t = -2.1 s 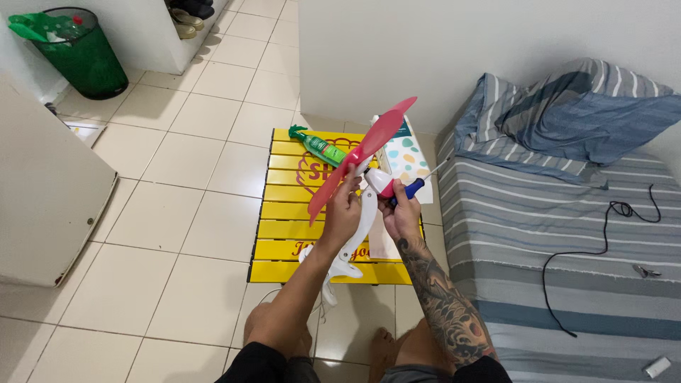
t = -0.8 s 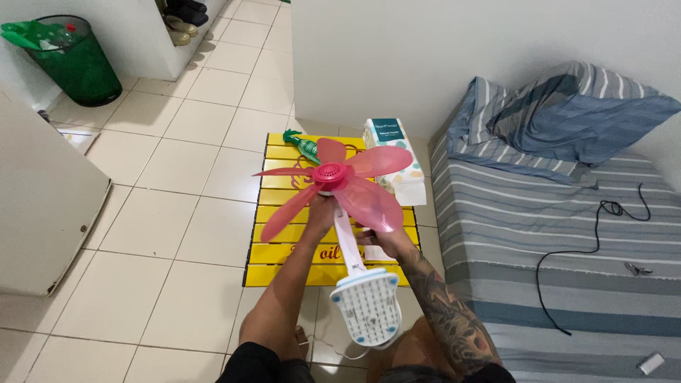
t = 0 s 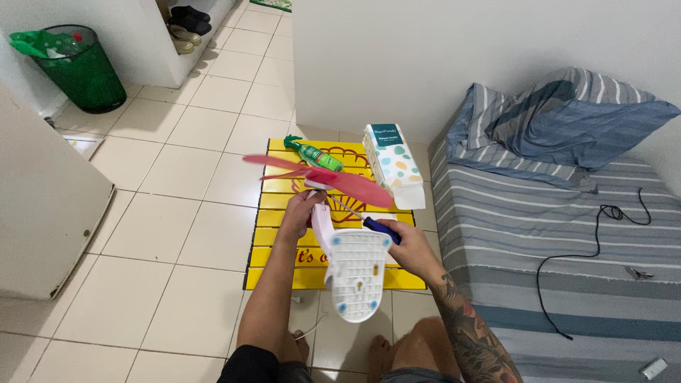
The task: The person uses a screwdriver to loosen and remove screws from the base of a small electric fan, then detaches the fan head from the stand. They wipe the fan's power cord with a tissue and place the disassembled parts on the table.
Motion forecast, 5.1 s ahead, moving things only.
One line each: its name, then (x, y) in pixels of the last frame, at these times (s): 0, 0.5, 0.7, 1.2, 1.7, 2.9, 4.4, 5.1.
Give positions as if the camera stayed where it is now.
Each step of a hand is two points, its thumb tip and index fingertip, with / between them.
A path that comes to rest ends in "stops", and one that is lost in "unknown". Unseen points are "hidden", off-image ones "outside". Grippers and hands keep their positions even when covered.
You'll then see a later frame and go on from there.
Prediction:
blue-handled screwdriver: (371, 223) (365, 219) (369, 217) (365, 216) (368, 216) (377, 218) (388, 222) (388, 218)
left hand: (322, 193)/(324, 196) (315, 185)/(325, 194) (310, 185)/(321, 200) (312, 184)/(323, 192) (311, 183)/(322, 197) (312, 185)/(321, 191) stops
right hand: (375, 239)/(377, 222) (373, 233)/(377, 216) (371, 228)/(379, 213) (366, 227)/(372, 211) (368, 225)/(380, 218) (369, 223)/(380, 206) (376, 224)/(381, 209) (377, 223)/(387, 208)

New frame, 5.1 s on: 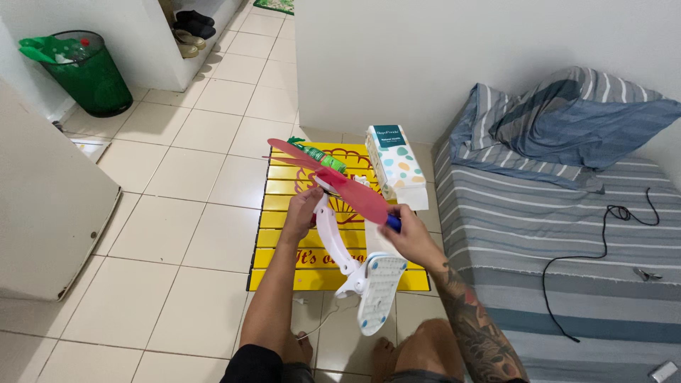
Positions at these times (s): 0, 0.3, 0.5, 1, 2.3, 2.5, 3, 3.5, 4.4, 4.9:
white clip fan with pink blades: (326, 215) (325, 215) (327, 217) (326, 216) (327, 217) (327, 216) (320, 208) (303, 190) stops
blue-handled screwdriver: (390, 221) (390, 228) (391, 229) (391, 222) (370, 221) (370, 219) (389, 230) (389, 219) (385, 237) (392, 240)
left hand: (318, 190)/(325, 198) (318, 189)/(325, 198) (321, 192)/(327, 201) (319, 192)/(326, 199) (322, 192)/(329, 199) (323, 193)/(330, 199) (313, 186)/(315, 191) (304, 179)/(292, 179) (298, 178)/(296, 189) (292, 176)/(291, 184)
right hand: (379, 226)/(389, 211) (379, 230)/(384, 217) (377, 229)/(383, 217) (376, 223)/(381, 216) (374, 228)/(378, 225) (375, 225)/(383, 233) (390, 237)/(394, 242) (393, 229)/(392, 225) (391, 251)/(398, 238) (356, 241)/(357, 242)

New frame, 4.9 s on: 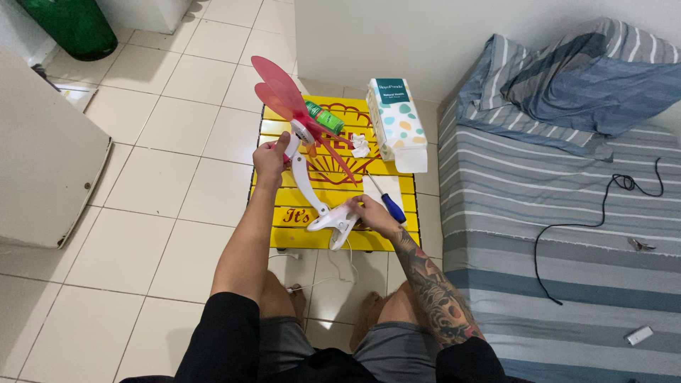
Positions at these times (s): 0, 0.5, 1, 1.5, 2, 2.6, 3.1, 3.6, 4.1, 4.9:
white tissue sheet: (411, 161) (411, 161) (411, 161) (411, 161) (411, 161) (411, 161) (411, 161) (411, 161) (420, 165) (425, 168)
left hand: (285, 133)/(285, 143) (289, 140)/(281, 142) (265, 141)/(274, 136) (270, 153)/(278, 144) (285, 159)/(289, 158) (300, 171)/(284, 164) (324, 190)/(309, 191) (401, 158)/(393, 155) (401, 164)/(415, 146) (395, 164)/(407, 145)
right hand: (351, 205)/(353, 206) (354, 198)/(354, 187) (352, 197)/(363, 177) (346, 215)/(356, 182) (336, 210)/(351, 180) (333, 212)/(358, 171) (371, 189)/(389, 172) (424, 172)/(433, 170) (423, 169)/(429, 175) (438, 175)/(436, 170)

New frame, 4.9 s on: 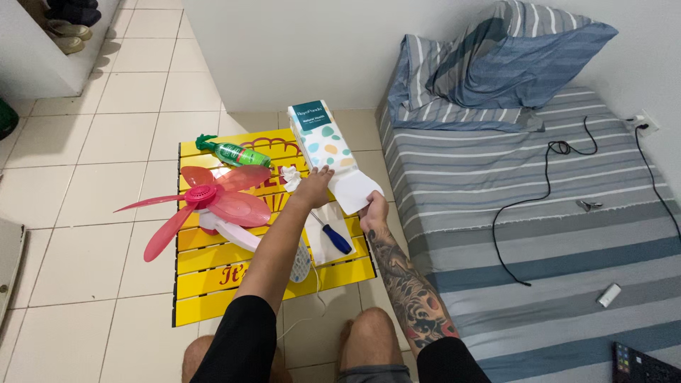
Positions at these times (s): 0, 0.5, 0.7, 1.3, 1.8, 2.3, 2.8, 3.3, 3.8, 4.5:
white clip fan with pink blades: (216, 215) (216, 215) (216, 215) (216, 215) (216, 215) (216, 215) (216, 215) (216, 215) (216, 215) (221, 228)
white tissue sheet: (354, 189) (371, 194) (379, 190) (322, 182) (300, 204) (313, 235) (320, 241) (324, 242) (320, 244) (309, 240)
white power cord with switch: (321, 300) (321, 300) (321, 300) (321, 300) (321, 300) (321, 300) (325, 267) (328, 264) (316, 242) (312, 244)
left hand: (323, 192)/(332, 169) (323, 185)/(329, 176) (338, 177)/(335, 179) (317, 178)/(318, 173) (292, 202)/(294, 194) (261, 251)/(265, 255) (321, 289)/(319, 280) (330, 288)/(328, 281) (320, 269)/(321, 257) (299, 262)/(294, 261)
right hand: (369, 194)/(366, 189) (395, 184)/(391, 178) (391, 181)/(382, 177) (331, 185)/(334, 182) (305, 210)/(305, 200) (317, 240)/(318, 229) (322, 248)/(324, 241) (337, 252)/(344, 246) (330, 232)/(320, 240) (301, 240)/(304, 245)

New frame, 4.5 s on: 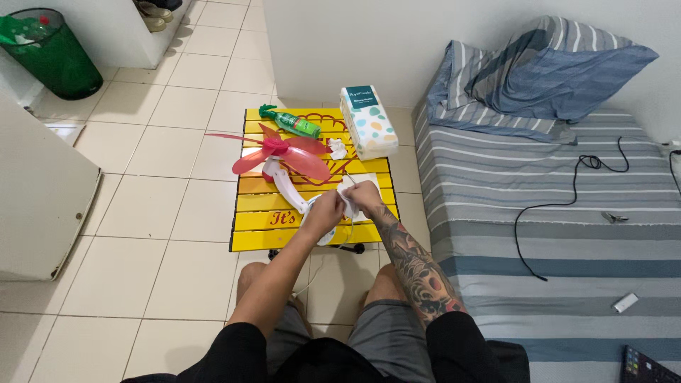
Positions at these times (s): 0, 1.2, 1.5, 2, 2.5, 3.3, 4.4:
white clip fan with pink blades: (280, 168) (275, 168) (266, 168) stops
white tissue sheet: (348, 196) (343, 185) (341, 184) (341, 182) (335, 179) (347, 184) (339, 179)
white power cord with switch: (346, 209) (338, 183) (328, 178) (313, 172) (322, 170) (304, 164) (314, 165)
left hand: (343, 202)/(338, 202) (331, 180)/(333, 178) (323, 177)/(320, 178) (288, 168)/(285, 169) (316, 173)/(314, 175) (260, 159)/(264, 158) (289, 160)/(292, 161)
right hand: (343, 192)/(345, 197) (343, 179)/(347, 181) (339, 178)/(345, 183) (340, 175)/(343, 179) (333, 172)/(338, 177) (345, 178)/(349, 183) (337, 174)/(340, 177)

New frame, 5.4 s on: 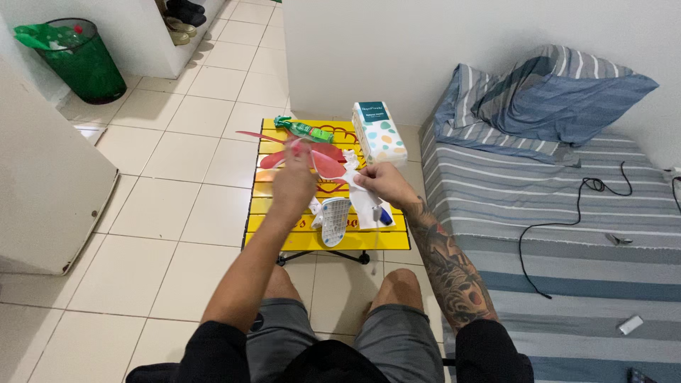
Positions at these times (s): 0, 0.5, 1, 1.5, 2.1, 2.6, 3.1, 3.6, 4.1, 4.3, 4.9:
white tissue sheet: (356, 186) (352, 188) (349, 175) (354, 168) (353, 168) (348, 166) (341, 170) stops
white power cord with switch: (333, 163) (331, 169) (337, 157) (354, 198) (336, 191) (330, 180) (340, 185) (343, 188) (342, 190) stops
left hand: (314, 178)/(304, 151) (311, 169)/(316, 168) (317, 173)/(315, 155) (350, 206)/(358, 199) (343, 203)/(335, 187) (327, 187)/(337, 179) (332, 186)/(327, 170) (336, 190)/(330, 173) (334, 190)/(326, 164) (334, 188)/(336, 174) (338, 188)/(348, 189)
right hand: (357, 179)/(358, 183) (350, 180)/(350, 186) (353, 163)/(349, 168) (366, 159)/(353, 160) (373, 159)/(365, 159) (367, 162)/(357, 157) (348, 172)/(340, 173) (350, 173)/(342, 179) (351, 178)/(344, 177) stops

